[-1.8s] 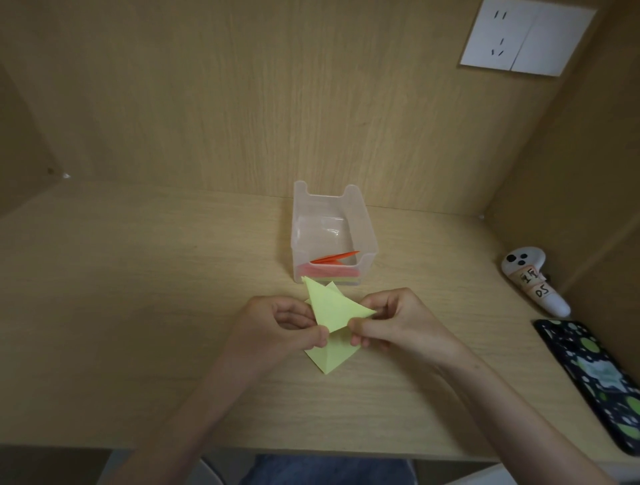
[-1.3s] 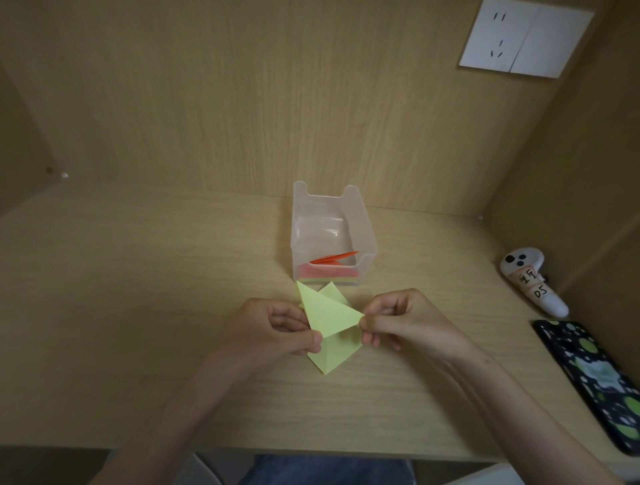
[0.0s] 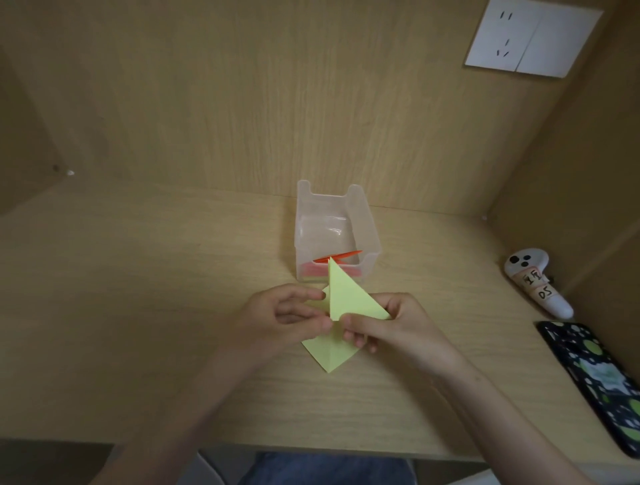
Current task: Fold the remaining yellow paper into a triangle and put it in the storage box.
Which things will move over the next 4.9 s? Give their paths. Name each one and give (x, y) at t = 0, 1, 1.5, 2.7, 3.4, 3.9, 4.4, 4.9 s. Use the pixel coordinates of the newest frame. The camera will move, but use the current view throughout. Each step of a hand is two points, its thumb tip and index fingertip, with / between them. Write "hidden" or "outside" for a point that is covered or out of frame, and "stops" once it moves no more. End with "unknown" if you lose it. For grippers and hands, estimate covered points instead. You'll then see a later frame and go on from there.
yellow paper: (349, 298) (347, 336) (331, 314) (327, 227) (331, 253) (330, 263) (331, 256) (332, 253)
yellow paper: (328, 345) (328, 345) (328, 345) (328, 345) (328, 345) (328, 345) (328, 301) (330, 301)
left hand: (334, 326)/(327, 297) (328, 347)/(325, 322) (327, 292)/(325, 268) (319, 253)/(323, 250) (321, 319)/(320, 296) (316, 318)/(317, 289) stops
right hand: (341, 321)/(341, 326) (337, 315)/(331, 281) (332, 298)/(331, 289) (347, 233)/(336, 229) (330, 246)/(326, 244) (327, 262)/(321, 259) (324, 253)/(318, 258) (320, 235)/(317, 240)

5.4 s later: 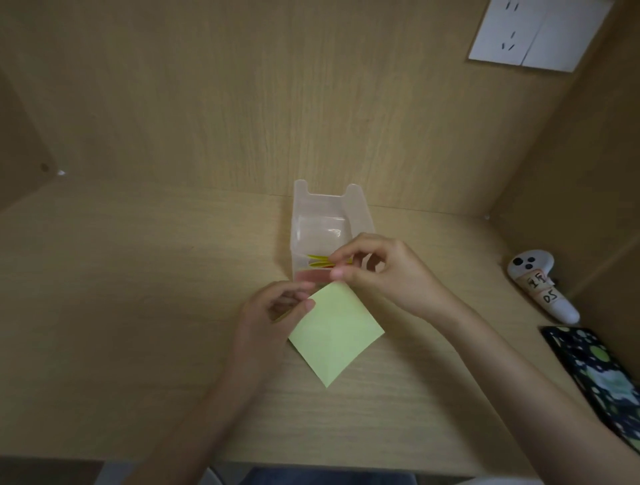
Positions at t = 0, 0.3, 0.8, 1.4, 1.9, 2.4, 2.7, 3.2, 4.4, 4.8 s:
yellow paper: (334, 331) (342, 324) (337, 323) (332, 318) (342, 305) (336, 309) (335, 310) (335, 316) (343, 328) (343, 334)
left hand: (314, 303)/(317, 286) (320, 302)/(317, 285) (312, 307)/(310, 299) (307, 306)/(307, 298) (310, 289)/(322, 294) (328, 322)/(322, 295) (327, 322)/(321, 296) (337, 331)/(331, 307) (340, 344)/(330, 325) (339, 352)/(328, 334)
right hand: (329, 275)/(328, 266) (337, 290)/(343, 285) (355, 330)/(333, 321) (340, 365)/(322, 320) (349, 302)/(351, 299) (347, 295)/(347, 285) (347, 293)/(348, 293) (345, 297)/(349, 297) (343, 351)/(339, 353) (358, 352)/(355, 358)

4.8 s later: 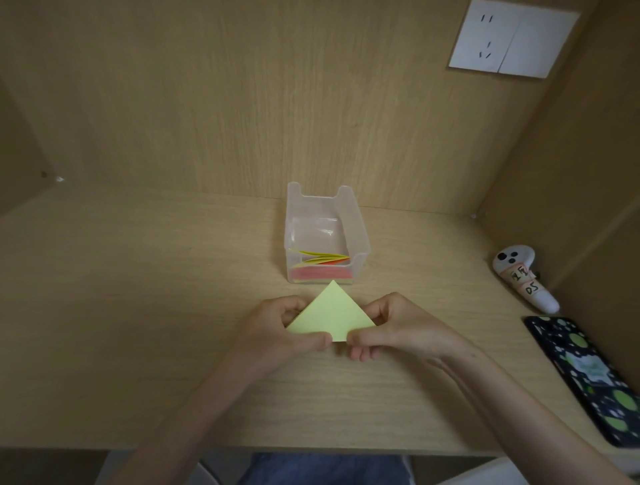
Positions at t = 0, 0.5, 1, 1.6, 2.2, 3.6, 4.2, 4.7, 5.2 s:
yellow paper: (332, 315) (320, 311) (329, 309) (333, 308) (343, 307) (330, 293) (325, 301) stops
left hand: (331, 342)/(321, 324) (315, 335)/(307, 321) (330, 335)/(321, 315) (323, 333)/(313, 315) (297, 326)/(289, 312) (326, 315)/(331, 302) (311, 288)/(307, 274) stops
right hand: (350, 342)/(347, 347) (375, 335)/(373, 342) (336, 334)/(335, 330) (343, 338)/(344, 339) (351, 339)/(354, 341) (344, 302)/(343, 306) (333, 304)/(337, 310) (334, 302)/(334, 304) (337, 303)/(336, 304)

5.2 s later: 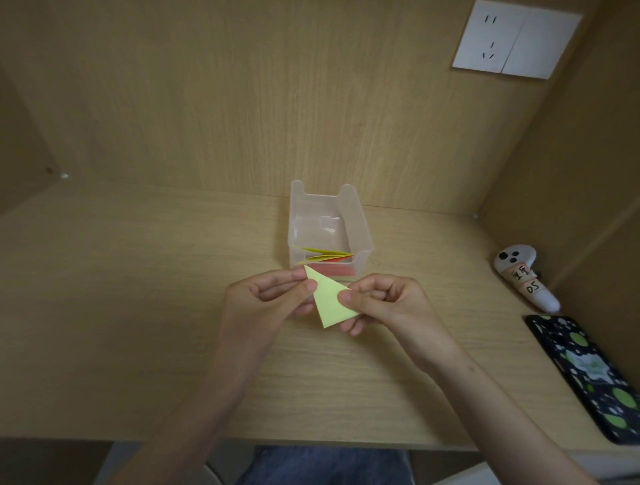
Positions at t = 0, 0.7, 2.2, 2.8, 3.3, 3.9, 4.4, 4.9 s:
yellow paper: (329, 298) (331, 289) (336, 297) (319, 297) (334, 304) (321, 308) (335, 331) (329, 315)
left hand: (317, 284)/(311, 270) (307, 277)/(303, 264) (331, 322)/(326, 302) (315, 321)/(306, 308) (330, 329)/(323, 316) (317, 333)/(310, 321) (319, 321)/(315, 304) (309, 287)/(303, 265)
right hand: (341, 299)/(340, 299) (333, 313)/(320, 315) (334, 321)/(329, 324) (379, 313)/(373, 308) (346, 324)/(347, 329) (379, 317)/(377, 320) (338, 327)/(340, 317) (334, 315)/(341, 296)

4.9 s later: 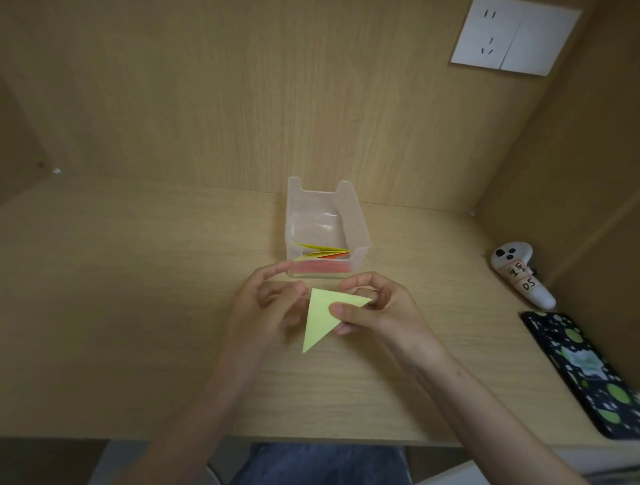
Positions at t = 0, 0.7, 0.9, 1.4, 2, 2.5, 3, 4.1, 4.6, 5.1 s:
yellow paper: (322, 249) (322, 249) (322, 249) (322, 249) (301, 236) hidden hidden hidden hidden hidden
yellow paper: (326, 312) (327, 215) (321, 249) (317, 261) (317, 256) (311, 234) (306, 238) (316, 324) (323, 327) (329, 337)
orange folded paper triangles: (324, 264) (324, 264) (324, 264) (324, 264) (338, 251) (304, 238) (291, 233) (324, 313) (330, 308) (319, 314)
left hand: (306, 284)/(300, 262) (297, 288)/(312, 292) (301, 293)/(315, 296) (300, 298)/(313, 300) (298, 301)/(311, 304) (299, 301)/(312, 305) (300, 301)/(313, 305) (303, 328)/(334, 288) (312, 328)/(320, 309) (322, 331)/(324, 313)
right hand: (331, 312)/(338, 293) (338, 208)/(340, 209) (322, 238)/(333, 230) (325, 254)/(332, 254) (325, 263)/(333, 251) (311, 229)/(316, 228) (307, 241)/(306, 231) (319, 327)/(310, 305) (332, 331)/(335, 323) (322, 318)/(327, 317)

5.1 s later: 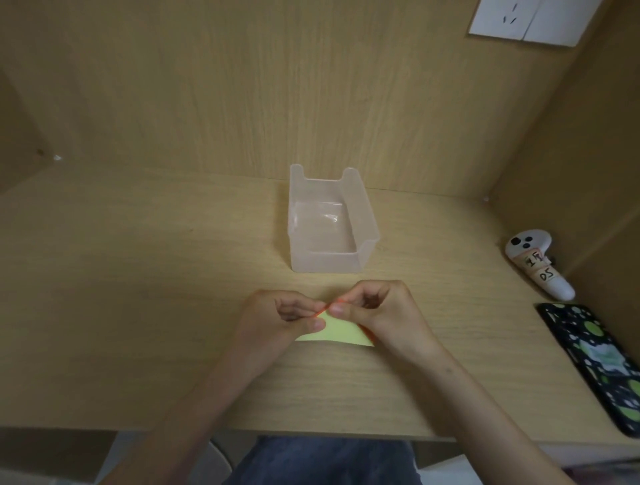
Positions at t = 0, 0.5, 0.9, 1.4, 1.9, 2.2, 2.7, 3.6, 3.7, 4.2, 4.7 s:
yellow paper: (335, 330) (341, 334) (335, 323) (334, 325) (333, 312) (331, 313) (332, 309) (329, 302) (331, 304) stops
orange folded paper triangles: (324, 311) (371, 339) (349, 307) (347, 311) (346, 301) (346, 303) (331, 324) (322, 315) (328, 319) stops
left hand: (328, 324)/(329, 306) (327, 325)/(326, 318) (320, 318)/(320, 312) (318, 331)/(319, 319) (314, 313)/(320, 298) (313, 326)/(316, 291) (311, 315)/(317, 290) (320, 321)/(317, 291) (314, 321)/(317, 301) (307, 316)/(313, 304) (313, 319)/(317, 300)
right hand: (328, 310)/(333, 309) (335, 311)/(340, 313) (343, 332)/(346, 329) (348, 335)/(344, 329) (354, 328)/(352, 319) (354, 328)/(351, 319) (355, 321)/(351, 314) (341, 312)/(341, 289) (347, 309)/(342, 289) (351, 320)/(342, 300) (345, 323)/(339, 297)

